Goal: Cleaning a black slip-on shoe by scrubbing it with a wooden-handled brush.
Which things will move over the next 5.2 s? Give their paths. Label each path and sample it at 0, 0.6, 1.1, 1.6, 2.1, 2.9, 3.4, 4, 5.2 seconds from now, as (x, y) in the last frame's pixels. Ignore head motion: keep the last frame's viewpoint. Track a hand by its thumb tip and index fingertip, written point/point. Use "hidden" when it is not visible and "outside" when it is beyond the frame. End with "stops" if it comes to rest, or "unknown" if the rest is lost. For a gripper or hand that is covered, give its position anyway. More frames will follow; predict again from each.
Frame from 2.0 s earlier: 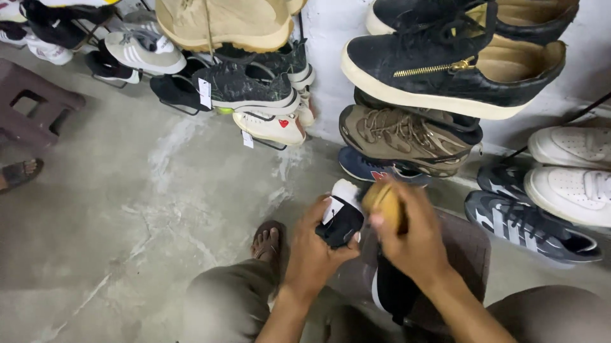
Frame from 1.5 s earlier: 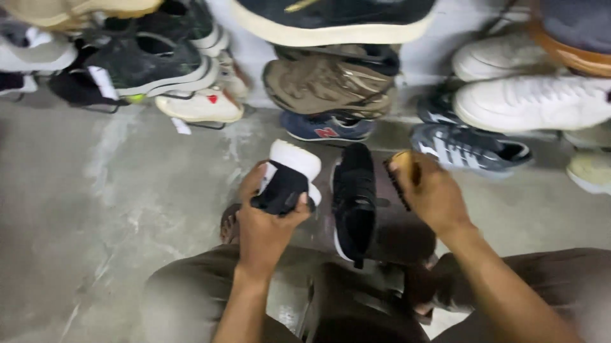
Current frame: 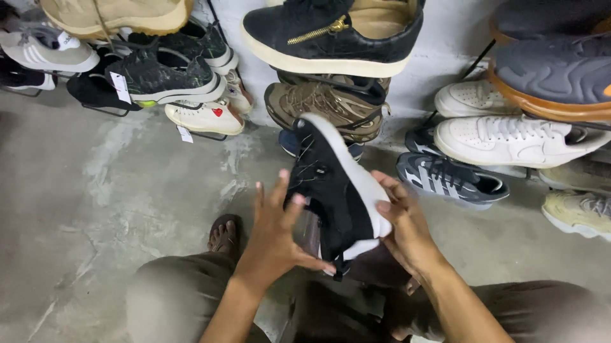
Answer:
black slip-on shoe with white sole: (339, 193) (311, 197) (293, 194) (284, 193) (282, 194) (284, 194) (283, 191) (292, 192) (287, 187)
wooden shoe brush: hidden hidden (385, 222) (357, 198) (338, 197) (349, 180) (331, 201) (350, 186) (346, 159)
left hand: (336, 272)/(299, 196) (296, 206)/(285, 183) (281, 196)/(277, 182) (287, 195)/(277, 180) (284, 194)/(271, 182) (288, 197)/(268, 175) (287, 195)/(270, 177) (306, 205)/(279, 186) (292, 207)/(260, 182)
right hand: (375, 204)/(372, 175) (373, 219)/(355, 186) (383, 239)/(396, 219) (350, 212)/(365, 183) (336, 209)/(350, 177) (343, 194)/(361, 168) (323, 213)/(334, 185) (344, 205)/(358, 171) (330, 168)/(353, 145)

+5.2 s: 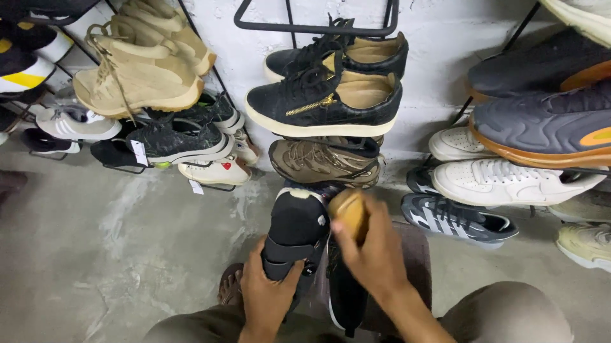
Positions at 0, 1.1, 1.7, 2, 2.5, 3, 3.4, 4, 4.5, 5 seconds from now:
black slip-on shoe with white sole: (294, 240) (283, 255) (259, 249) (250, 251) (251, 252) (243, 252) (251, 253) (283, 261) (291, 266) (290, 264)
wooden shoe brush: (347, 213) (320, 233) (330, 242) (324, 253) (326, 254) (314, 270) (319, 261) (329, 248) (338, 233) (340, 244)
left hand: (300, 261)/(268, 236) (262, 250)/(283, 241) (241, 256)/(248, 239) (233, 259)/(239, 244) (227, 254)/(242, 239) (220, 255)/(240, 239) (226, 257)/(244, 245) (259, 266)/(272, 252) (275, 270)/(287, 261) (293, 270)/(283, 242)
right hand: (332, 224)/(353, 198) (309, 244)/(316, 220) (321, 247)/(339, 228) (314, 258)/(324, 237) (318, 259)/(329, 233) (306, 285)/(311, 249) (309, 273)/(319, 238) (326, 263)/(331, 223) (330, 240)/(340, 217) (333, 264)/(339, 218)

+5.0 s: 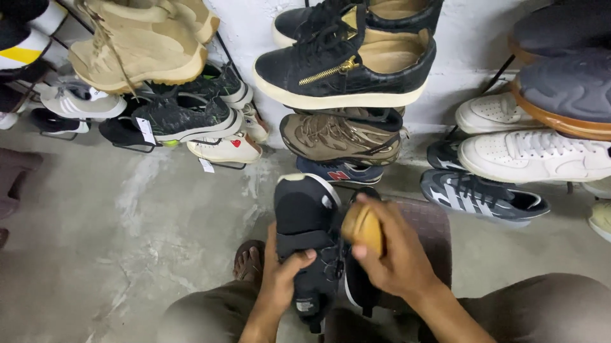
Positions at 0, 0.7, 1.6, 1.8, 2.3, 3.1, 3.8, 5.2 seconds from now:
black slip-on shoe with white sole: (307, 246) (300, 246) (308, 253) (314, 257) (316, 258) (322, 264) (311, 257) (319, 264)
wooden shoe brush: (363, 227) (352, 218) (354, 215) (351, 216) (372, 196) (367, 212) (363, 213) (357, 199)
left hand: (311, 252)/(299, 222) (309, 252)/(286, 209) (312, 238)/(281, 201) (321, 242)/(286, 202) (319, 240)/(290, 203) (325, 246)/(304, 201) (296, 222)/(284, 204) (321, 232)/(307, 216)
right hand: (356, 248)/(361, 198) (353, 227)/(351, 198) (344, 227)/(360, 188) (341, 227)/(357, 187) (362, 202)/(381, 174) (366, 221)/(370, 182) (349, 227)/(364, 186) (344, 208)/(363, 173)

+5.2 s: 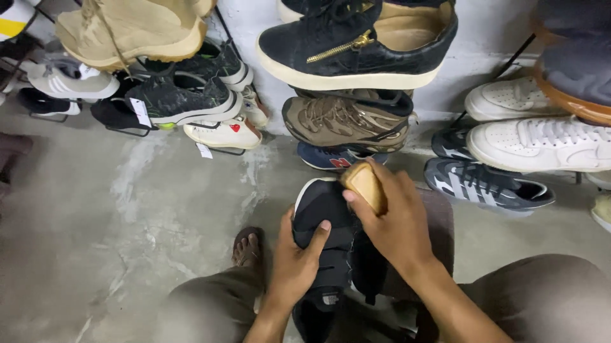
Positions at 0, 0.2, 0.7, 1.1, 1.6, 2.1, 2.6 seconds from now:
black slip-on shoe with white sole: (323, 252) (314, 246) (301, 232) (293, 229) (286, 226) (296, 240) (313, 235)
wooden shoe brush: (363, 187) (343, 211) (348, 209) (344, 213) (322, 247) (380, 207) (408, 226)
left hand: (325, 221)/(310, 203) (303, 211)/(290, 201) (282, 210)/(270, 201) (270, 207)/(259, 196) (262, 209)/(257, 200) (263, 212)/(258, 203) (289, 205)/(282, 194)
right hand: (350, 196)/(370, 160) (330, 218)/(337, 190) (335, 217)/(351, 188) (333, 220)/(341, 192) (309, 267)/(315, 217) (376, 214)/(367, 198) (407, 242)/(416, 223)

